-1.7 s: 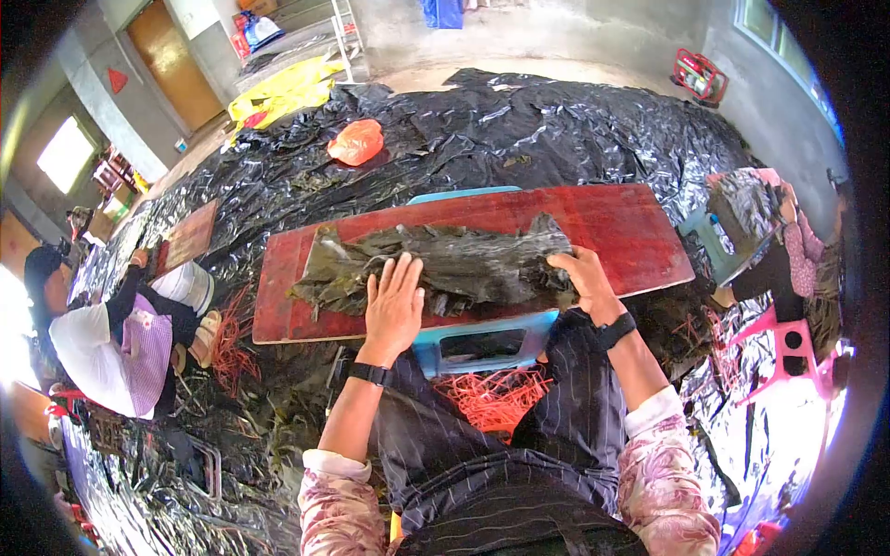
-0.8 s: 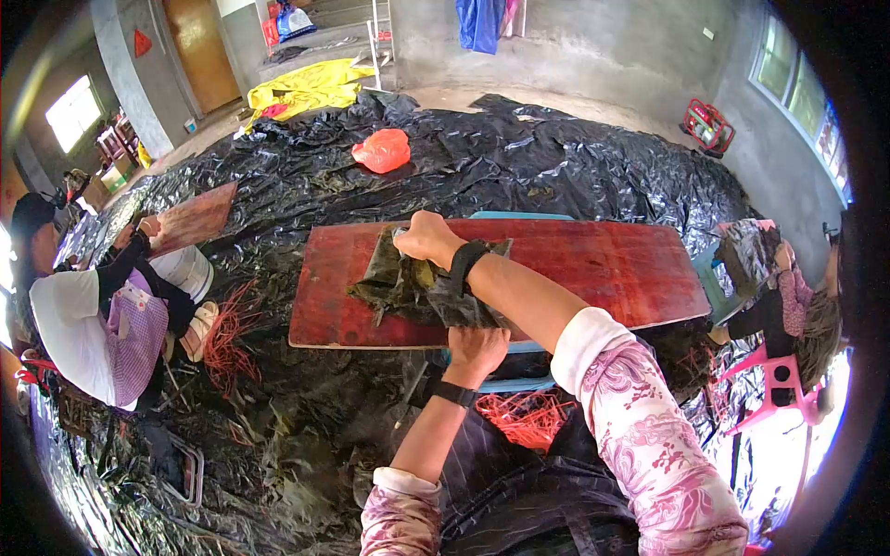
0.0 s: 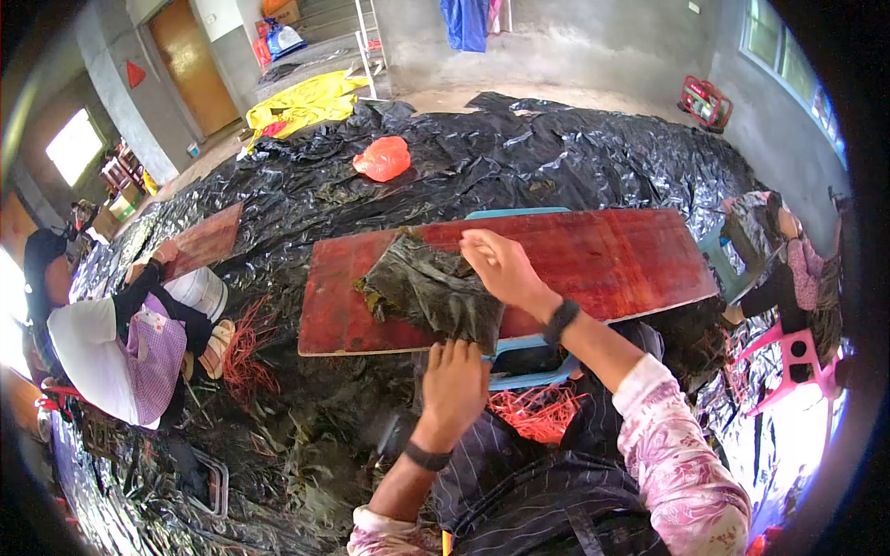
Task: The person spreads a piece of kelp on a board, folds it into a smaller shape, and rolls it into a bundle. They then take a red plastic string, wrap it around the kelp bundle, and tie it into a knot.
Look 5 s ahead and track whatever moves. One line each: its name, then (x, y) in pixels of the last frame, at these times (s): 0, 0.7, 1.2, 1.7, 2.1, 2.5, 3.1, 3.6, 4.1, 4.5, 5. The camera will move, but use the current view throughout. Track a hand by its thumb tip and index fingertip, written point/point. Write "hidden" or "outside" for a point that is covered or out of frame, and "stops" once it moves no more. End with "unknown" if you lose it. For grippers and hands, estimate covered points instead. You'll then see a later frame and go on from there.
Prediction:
dark green kelp piece: (432, 291) (466, 288) (516, 271) (518, 266) (523, 268) (534, 262) (558, 256) (539, 268) (531, 269) (571, 268) (582, 239)
left hand: (484, 359)/(474, 352) (419, 283)/(400, 277) (458, 295)/(438, 294) (482, 284)/(484, 268) (439, 289)/(423, 297) (446, 282)/(431, 285) (518, 282)/(516, 259) (505, 304)/(491, 268) (483, 282)/(476, 279) (550, 224)/(559, 226) (551, 280)/(559, 252)
right hand: (465, 256)/(464, 240) (535, 312)/(523, 289) (482, 296)/(491, 291) (508, 266)/(515, 272) (576, 222)/(573, 230) (599, 220)/(594, 231) (593, 224)/(588, 231) (533, 252)/(542, 256) (500, 317)/(505, 293) (572, 254)/(575, 227) (643, 209)/(635, 210)

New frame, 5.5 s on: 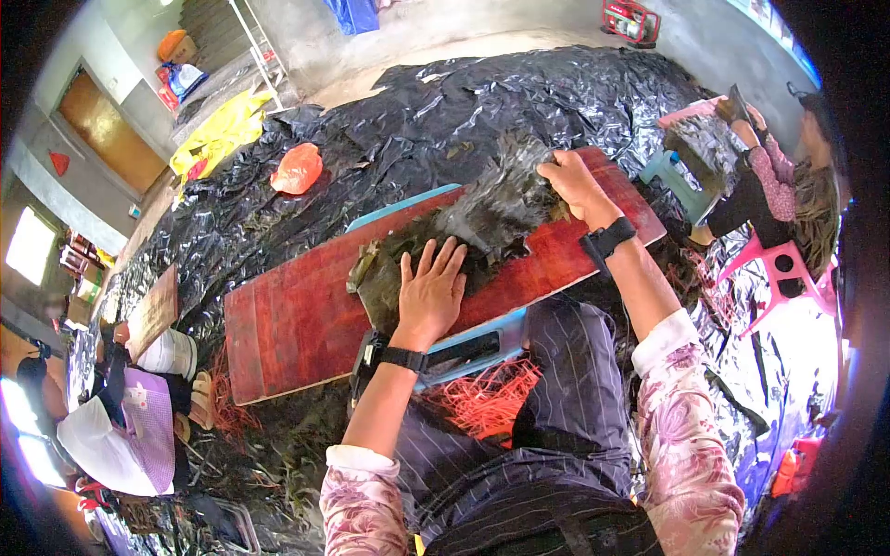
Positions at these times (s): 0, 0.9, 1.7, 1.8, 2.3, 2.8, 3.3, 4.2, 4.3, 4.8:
dark green kelp piece: (459, 229) (412, 268) (407, 278) (411, 275) (421, 270) (420, 270) (413, 269) (410, 279) stops
left hand: (459, 277)/(460, 246) (401, 366)/(402, 350) (363, 295)/(346, 272) (373, 286)/(357, 257) (425, 286)/(403, 244) (424, 292)/(408, 250) (425, 293)/(407, 257) (380, 262)/(375, 249) (380, 260)/(376, 252) (383, 257)/(379, 241)
right hand: (536, 167)/(536, 174) (378, 325)/(384, 292) (466, 293)/(449, 265) (465, 292)/(450, 263) (440, 251)/(434, 229) (419, 237)/(423, 227) (421, 248)/(419, 218) (432, 290)/(423, 253) stops

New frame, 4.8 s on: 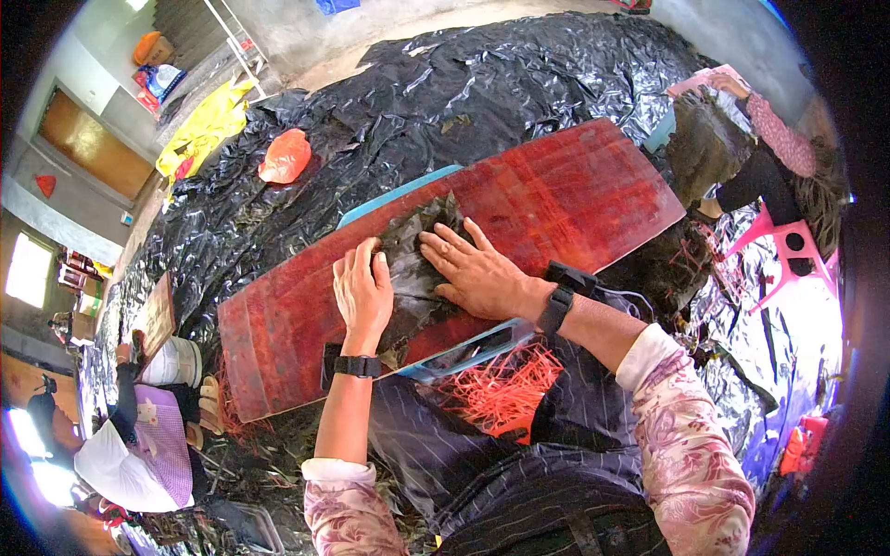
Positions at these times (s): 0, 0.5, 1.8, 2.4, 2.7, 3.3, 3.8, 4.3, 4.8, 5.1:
dark green kelp piece: (412, 278) (413, 273) (413, 276) (411, 278) (411, 278) (410, 272) (417, 275) (419, 274) (420, 277) (384, 210)
left hand: (380, 256)/(374, 239) (433, 312)/(389, 249) (411, 327)/(409, 318) (414, 314)/(381, 276) (414, 316)/(381, 270) (413, 316)/(375, 271) (357, 280)/(338, 269) (369, 287)/(344, 273) (373, 295)/(356, 278) (330, 267)/(304, 228)
right hand: (439, 290)/(426, 248) (446, 297)/(433, 245) (391, 251)/(394, 241) (392, 250)/(393, 240) (391, 249)/(394, 241) (431, 264)/(420, 218) (450, 239)/(463, 192) (449, 243)/(465, 218) (450, 248)/(446, 231) (436, 216)/(424, 193)

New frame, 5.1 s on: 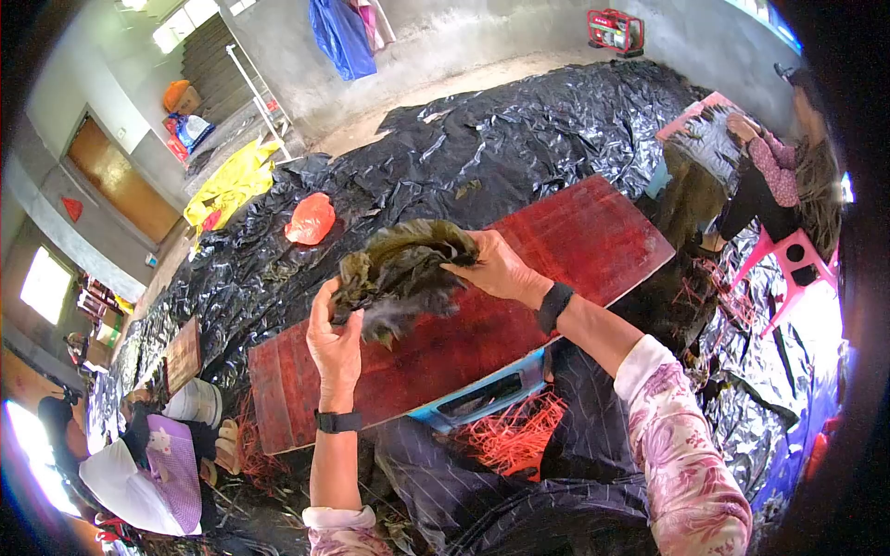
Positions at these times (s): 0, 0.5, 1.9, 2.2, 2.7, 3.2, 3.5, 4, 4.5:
dark green kelp piece: (403, 271) (433, 349) (427, 347) (429, 349) stops
left hand: (358, 317)/(337, 283) (384, 394)/(395, 359) (444, 376)/(401, 330) (441, 382)/(390, 334) (423, 466)/(392, 443) (424, 457)/(417, 447) stops
right hand: (446, 275)/(436, 256) (495, 376)/(467, 352) (437, 378)/(422, 325) (446, 373)/(436, 316) (540, 453)/(539, 447) (538, 452)/(539, 448) (532, 456)/(533, 453) (496, 454)/(503, 455) (527, 473)/(528, 473)

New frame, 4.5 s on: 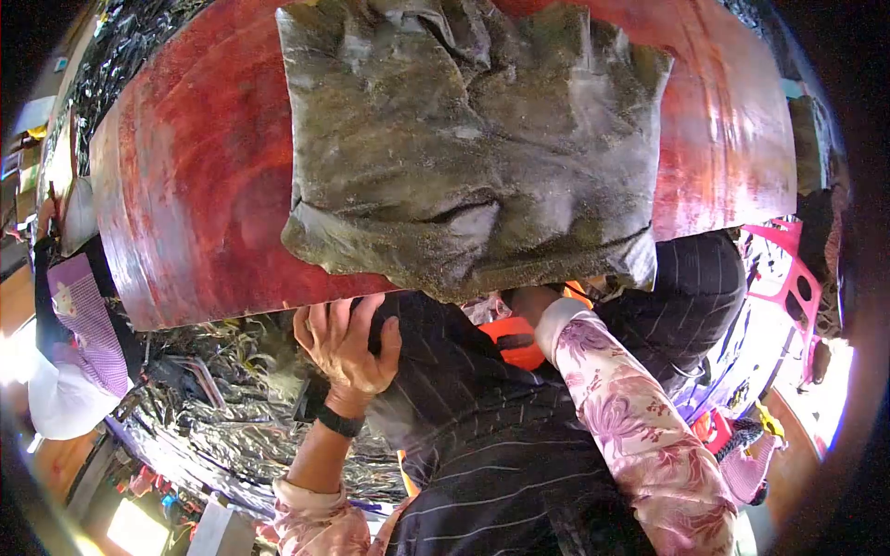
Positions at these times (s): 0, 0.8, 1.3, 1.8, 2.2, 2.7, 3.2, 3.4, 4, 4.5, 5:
red plastic string: hidden (502, 316) (644, 434) (617, 413) (554, 447) (467, 456) (530, 508) (599, 429) (656, 208) (551, 247) outside
left hand: (391, 318)/(374, 301) (392, 313)/(381, 301) (469, 375)/(468, 342) (582, 415)/(589, 381) (528, 441)/(536, 424) outside/(382, 543) outside (372, 547)/(393, 523) (517, 312)/(524, 302) (461, 304)/(468, 280) (294, 345)/(295, 309)
right hand: (492, 293)/(492, 291) (515, 325)/(506, 318) (661, 442)/(637, 411) (661, 430)/(643, 413) (646, 372)/(628, 364) (576, 353)/(569, 326) (576, 467)/(548, 451) (693, 345)/(676, 336) (724, 106)/(715, 98) outside outside

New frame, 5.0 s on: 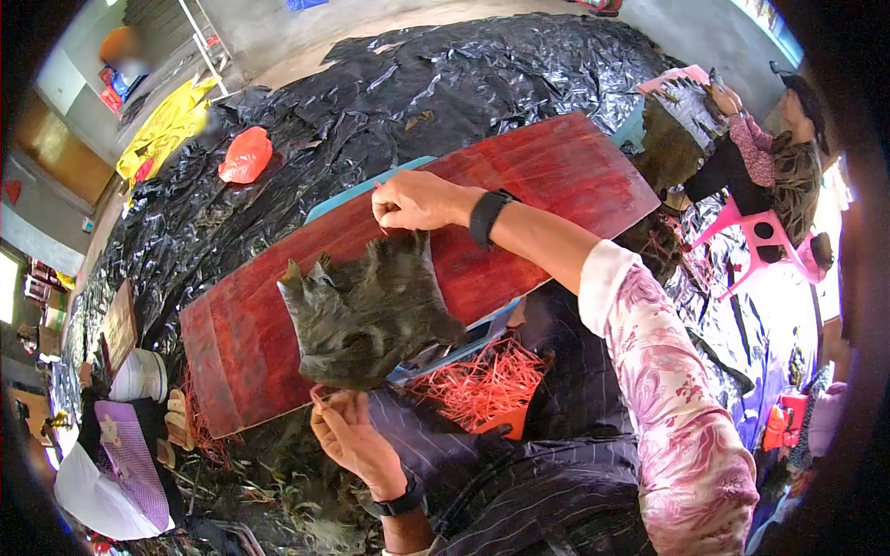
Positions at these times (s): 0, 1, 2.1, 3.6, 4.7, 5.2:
dark green kelp piece: (369, 313) (369, 313) (366, 302) (375, 330) stops
red plastic string: (380, 229) (309, 362) (290, 368) (302, 384) (336, 303) (347, 295)
left hand: (325, 409)/(325, 396) (297, 351)/(252, 345) (405, 356)/(399, 333) (273, 407)/(272, 404) (326, 289)/(325, 281) (344, 271)/(342, 263)
right hand: (387, 221)/(389, 220) (423, 241)/(424, 239) (402, 228)/(409, 224) (415, 230)/(414, 228) (352, 296)/(352, 302) (344, 308)/(355, 323)

